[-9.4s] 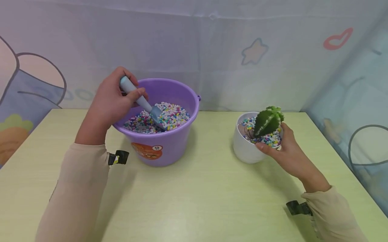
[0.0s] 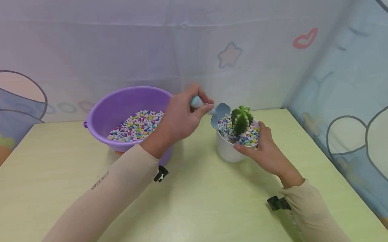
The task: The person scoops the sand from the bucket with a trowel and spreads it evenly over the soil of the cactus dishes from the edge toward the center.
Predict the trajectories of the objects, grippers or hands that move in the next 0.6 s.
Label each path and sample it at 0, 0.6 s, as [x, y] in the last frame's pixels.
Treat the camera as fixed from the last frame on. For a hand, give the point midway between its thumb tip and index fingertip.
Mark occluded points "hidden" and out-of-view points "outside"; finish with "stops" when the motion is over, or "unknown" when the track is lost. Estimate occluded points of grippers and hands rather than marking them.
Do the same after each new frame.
left hand: [207, 107] [209, 117]

